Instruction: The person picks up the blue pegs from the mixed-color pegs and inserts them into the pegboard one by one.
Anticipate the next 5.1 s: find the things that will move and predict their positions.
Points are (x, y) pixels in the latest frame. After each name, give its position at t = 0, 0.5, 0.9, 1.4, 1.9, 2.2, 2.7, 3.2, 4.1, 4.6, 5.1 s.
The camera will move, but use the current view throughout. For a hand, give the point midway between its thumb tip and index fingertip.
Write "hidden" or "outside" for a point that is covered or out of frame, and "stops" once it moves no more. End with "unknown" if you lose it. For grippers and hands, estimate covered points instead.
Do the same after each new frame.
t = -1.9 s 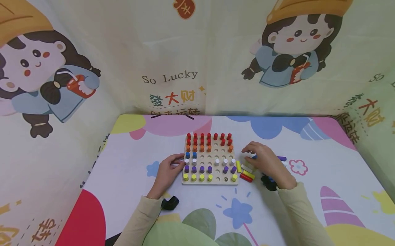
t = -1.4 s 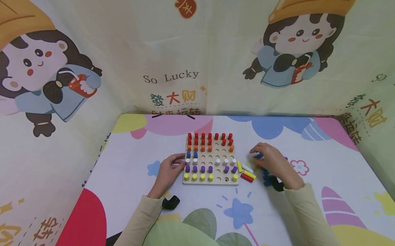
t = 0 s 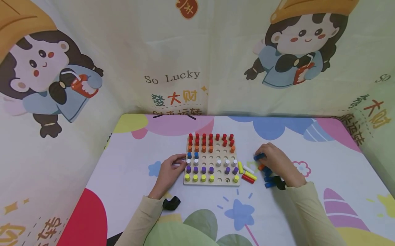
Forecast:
blue wooden peg: (260, 156) (259, 156) (258, 154) (255, 153) (251, 152) (248, 150) (244, 149) (238, 148) (227, 148) (221, 149) (216, 150)
right hand: (259, 160) (258, 159) (257, 157) (254, 157) (248, 153) (245, 153) (241, 152) (235, 153) (224, 153) (219, 153) (214, 153)

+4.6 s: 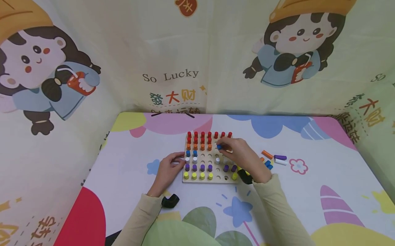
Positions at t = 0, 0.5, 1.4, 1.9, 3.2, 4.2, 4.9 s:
blue wooden peg: (220, 147) (215, 148) (210, 150) (207, 152) (203, 154) stops
right hand: (218, 151) (213, 152) (208, 154) (205, 154) (201, 157) (202, 156) (207, 158)

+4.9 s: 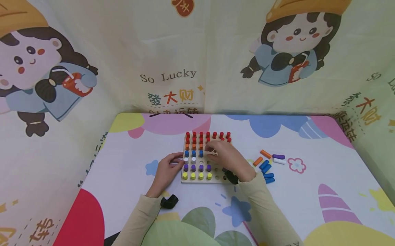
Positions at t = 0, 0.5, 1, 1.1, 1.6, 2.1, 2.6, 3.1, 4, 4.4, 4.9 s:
right hand: (206, 157) (213, 157) (222, 158) (224, 159) (231, 160) (241, 161) (249, 163) (258, 164) (264, 169) stops

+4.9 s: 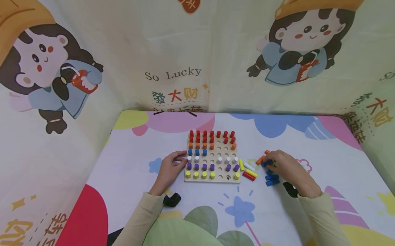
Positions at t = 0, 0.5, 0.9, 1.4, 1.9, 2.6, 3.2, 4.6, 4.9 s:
blue wooden peg: (267, 163) (267, 163) (266, 160) (262, 157) (257, 155) (250, 152) (245, 151) (229, 149) (226, 149)
right hand: (266, 168) (265, 168) (264, 165) (262, 162) (256, 159) (248, 156) (241, 155) (227, 154) (224, 154)

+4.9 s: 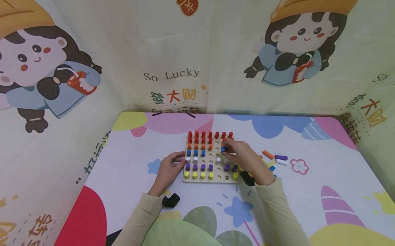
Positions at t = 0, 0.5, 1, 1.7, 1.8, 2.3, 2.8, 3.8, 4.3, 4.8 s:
blue wooden peg: (224, 150) (220, 150) (215, 151) (212, 152) stops
right hand: (222, 154) (217, 154) (213, 155) (211, 156) (210, 157) (209, 157) (208, 157) (210, 156) (215, 156) (223, 158)

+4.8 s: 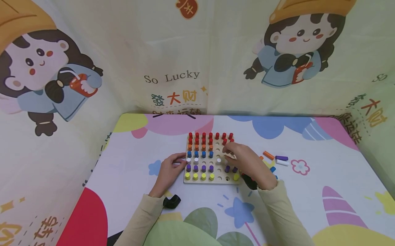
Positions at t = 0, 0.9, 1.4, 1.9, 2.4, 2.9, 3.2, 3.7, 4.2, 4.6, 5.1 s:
blue wooden peg: (273, 169) (273, 169) (273, 169) (273, 169) (273, 169) (273, 169) (271, 172) (270, 170) (269, 170) (267, 167) (265, 164)
right hand: (224, 159) (237, 162) (248, 162) (259, 166) (264, 171) (267, 174) (269, 174) (268, 176) (267, 175) (265, 172) (261, 169)

